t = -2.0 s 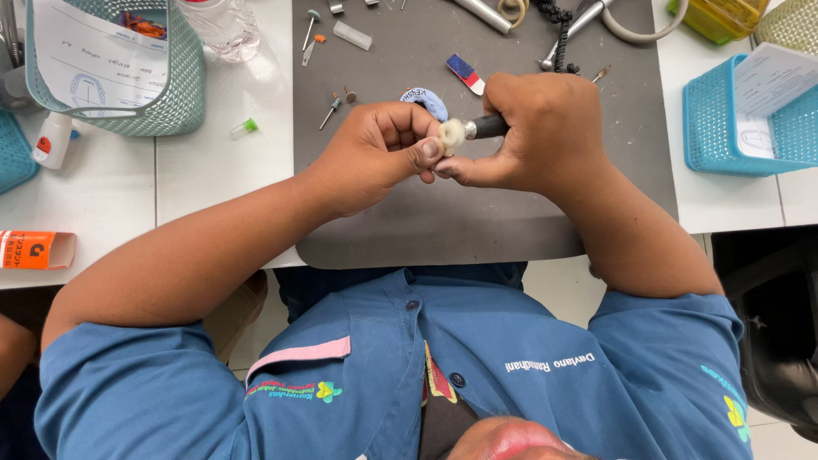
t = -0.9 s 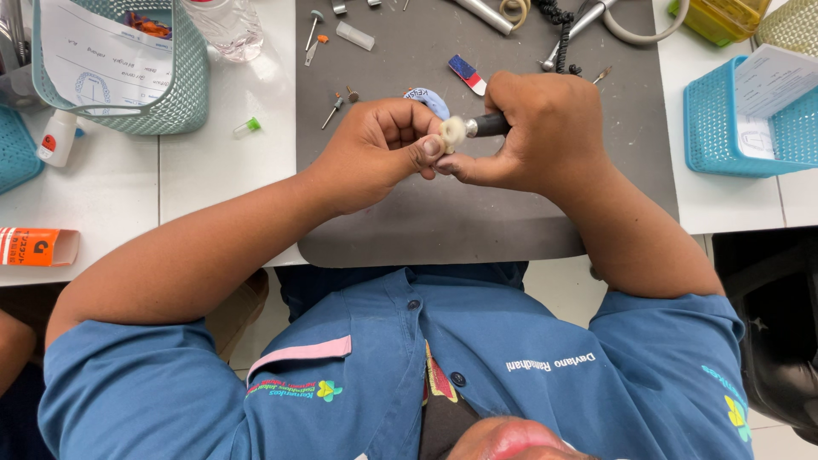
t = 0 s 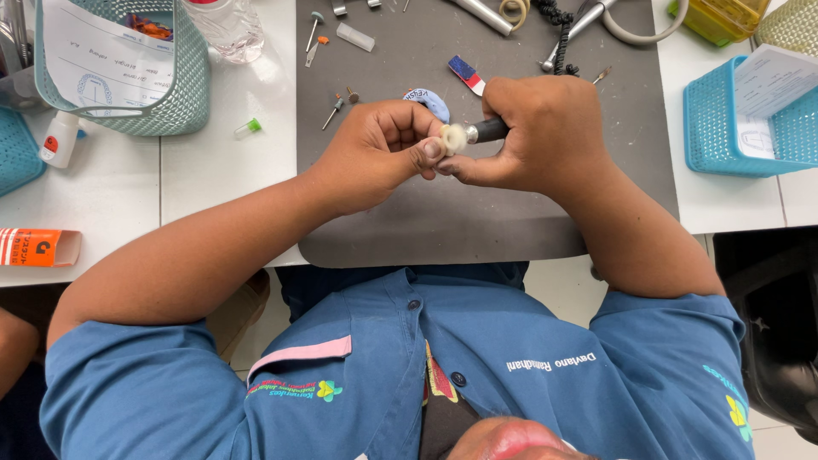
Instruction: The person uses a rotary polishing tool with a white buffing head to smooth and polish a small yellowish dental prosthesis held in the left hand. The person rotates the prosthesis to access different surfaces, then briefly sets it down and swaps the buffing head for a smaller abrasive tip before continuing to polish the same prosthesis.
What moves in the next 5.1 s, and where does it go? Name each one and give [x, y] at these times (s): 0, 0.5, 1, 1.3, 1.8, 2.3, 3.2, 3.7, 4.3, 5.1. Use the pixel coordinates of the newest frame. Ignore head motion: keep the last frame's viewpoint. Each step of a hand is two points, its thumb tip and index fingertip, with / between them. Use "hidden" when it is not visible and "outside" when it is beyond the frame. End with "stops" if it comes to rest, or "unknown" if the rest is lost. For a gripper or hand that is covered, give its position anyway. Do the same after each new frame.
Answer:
left hand: [441, 143]/[442, 148] [441, 143]/[444, 147] [441, 142]/[443, 145] [440, 142]/[443, 143] [440, 146]/[439, 148] [441, 146]/[443, 150] [439, 142]/[443, 144] [440, 145]/[442, 148] [431, 127]/[435, 136] [434, 133]/[439, 140]
right hand: [443, 164]/[506, 128] [446, 166]/[507, 129] [445, 163]/[514, 128] [441, 163]/[511, 129] [443, 164]/[507, 121] [445, 168]/[507, 128] [443, 164]/[511, 126] [439, 163]/[506, 128] [444, 147]/[508, 129] [438, 157]/[514, 132]

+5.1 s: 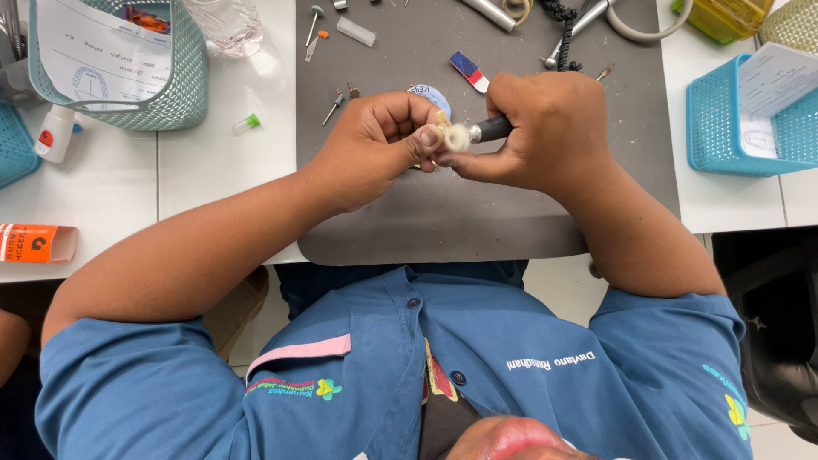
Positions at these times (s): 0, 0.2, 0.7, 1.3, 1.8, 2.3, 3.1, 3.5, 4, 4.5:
black rotary polishing handpiece with white buffing head: [492, 129] [492, 128] [491, 130] [489, 130] [489, 127] [502, 111] [507, 167] [504, 166] [515, 168] [513, 176]
small yellowish dental prosthesis: [442, 125] [442, 126] [444, 130] [445, 138] [444, 139] [442, 131] [447, 124] [450, 129] [466, 141] [465, 152]
left hand: [437, 130]/[441, 137] [436, 130]/[443, 139] [441, 138]/[444, 141] [443, 143]/[445, 147] [443, 143]/[446, 147] [435, 126]/[443, 133] [438, 133]/[449, 123] [443, 139]/[456, 129] [450, 158]/[453, 134] [453, 173]/[451, 146]
right hand: [440, 154]/[518, 129] [440, 155]/[516, 128] [443, 160]/[510, 129] [444, 165]/[506, 130] [440, 163]/[510, 128] [445, 151]/[516, 109] [452, 143]/[472, 119] [459, 137]/[474, 124] [480, 143]/[490, 132] [476, 151]/[488, 141]

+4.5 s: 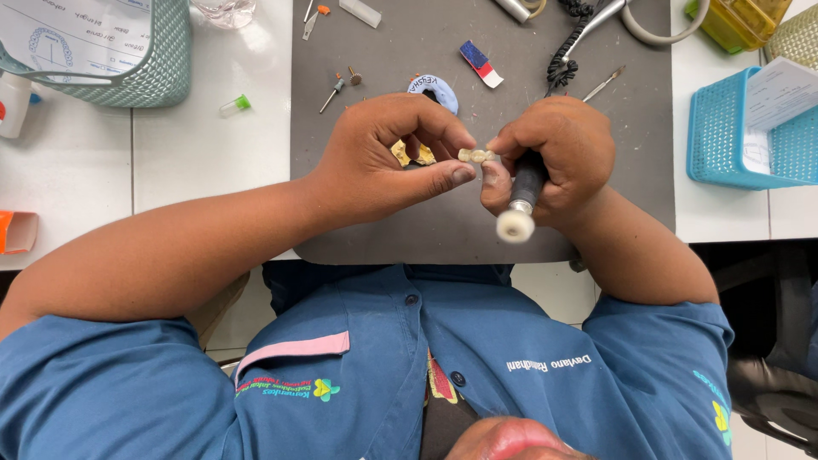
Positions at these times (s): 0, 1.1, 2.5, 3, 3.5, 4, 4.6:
black rotary polishing handpiece with white buffing head: [527, 187] [519, 196] [517, 193] [508, 133] [499, 130] [498, 128] [492, 131]
small yellowish dental prosthesis: [478, 156] [469, 162] [468, 160] [478, 99] stops
left hand: [463, 178]/[463, 149] [460, 175]/[459, 154] [460, 177]/[459, 154] [465, 181]/[469, 134] [467, 159]/[465, 138] [462, 157]/[463, 129] [459, 159]/[465, 128]
right hand: [488, 155]/[504, 146] [483, 165]/[495, 154] [481, 164]/[495, 154] [476, 110]/[504, 101] [470, 107]/[501, 95] [473, 104]/[502, 95] [465, 108]/[498, 100]

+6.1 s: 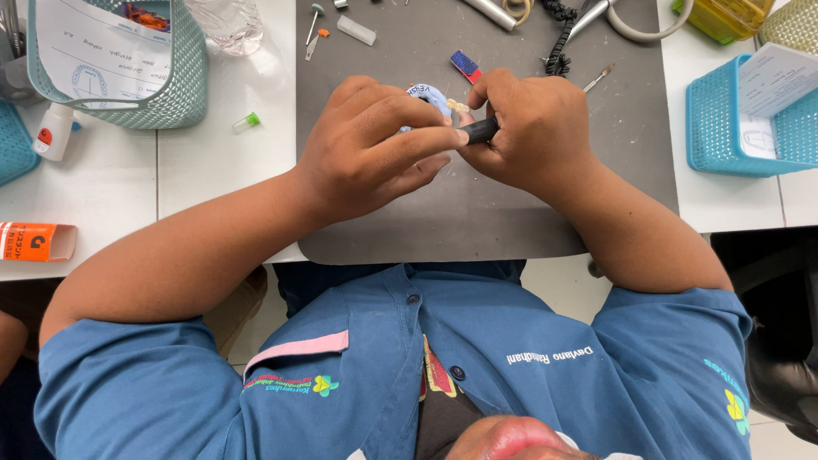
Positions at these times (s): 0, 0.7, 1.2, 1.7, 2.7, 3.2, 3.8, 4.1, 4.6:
left hand: [434, 149]/[450, 142] [420, 152]/[444, 135] [439, 158]/[431, 124] [438, 162]/[431, 95] [438, 156]/[435, 122] [438, 155]/[434, 126] [439, 156]/[432, 130] [440, 157]/[434, 129] [439, 157]/[431, 135]

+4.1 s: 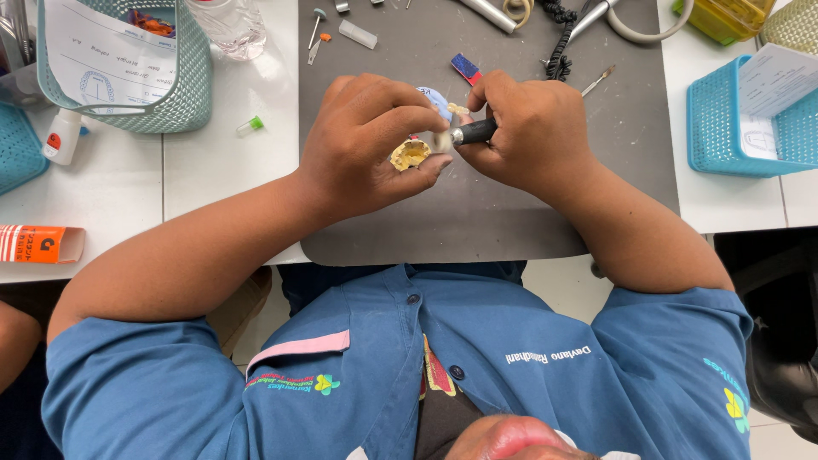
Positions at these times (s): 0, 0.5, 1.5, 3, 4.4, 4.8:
black rotary polishing handpiece with white buffing head: [476, 132] [475, 133] [476, 134] [476, 133] [493, 163] [500, 141]
small yellowish dental prosthesis: [459, 110] [459, 113] [460, 113] [460, 112] [447, 137] [439, 131]
right hand: [449, 127]/[480, 107] [450, 130]/[479, 109] [449, 130]/[481, 110] [451, 128]/[481, 107] [452, 147]/[470, 132] [454, 138]/[495, 125]

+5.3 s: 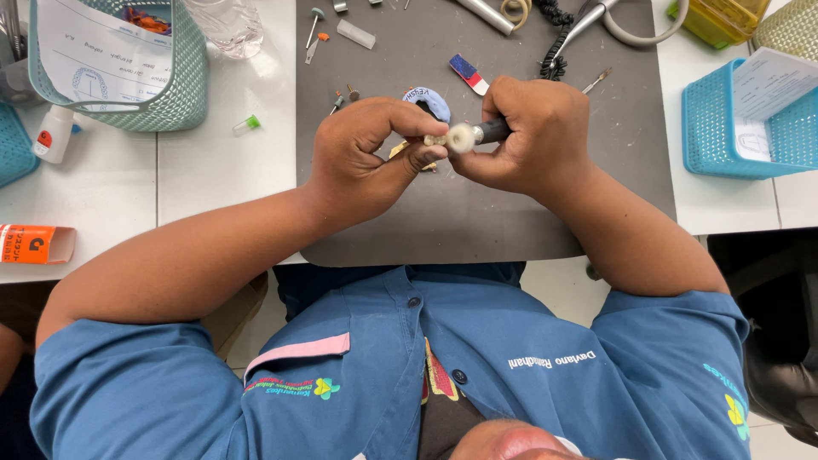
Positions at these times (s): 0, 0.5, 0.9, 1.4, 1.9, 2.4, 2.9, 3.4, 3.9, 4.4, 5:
right hand: [443, 140]/[502, 129] [440, 140]/[501, 128] [437, 140]/[500, 131] [438, 141]/[501, 128] [435, 148]/[499, 132] [437, 142]/[503, 128] [441, 142]/[505, 128] [444, 147]/[500, 134] [444, 147]/[500, 136] [447, 145]/[501, 124] [451, 151]/[483, 137]

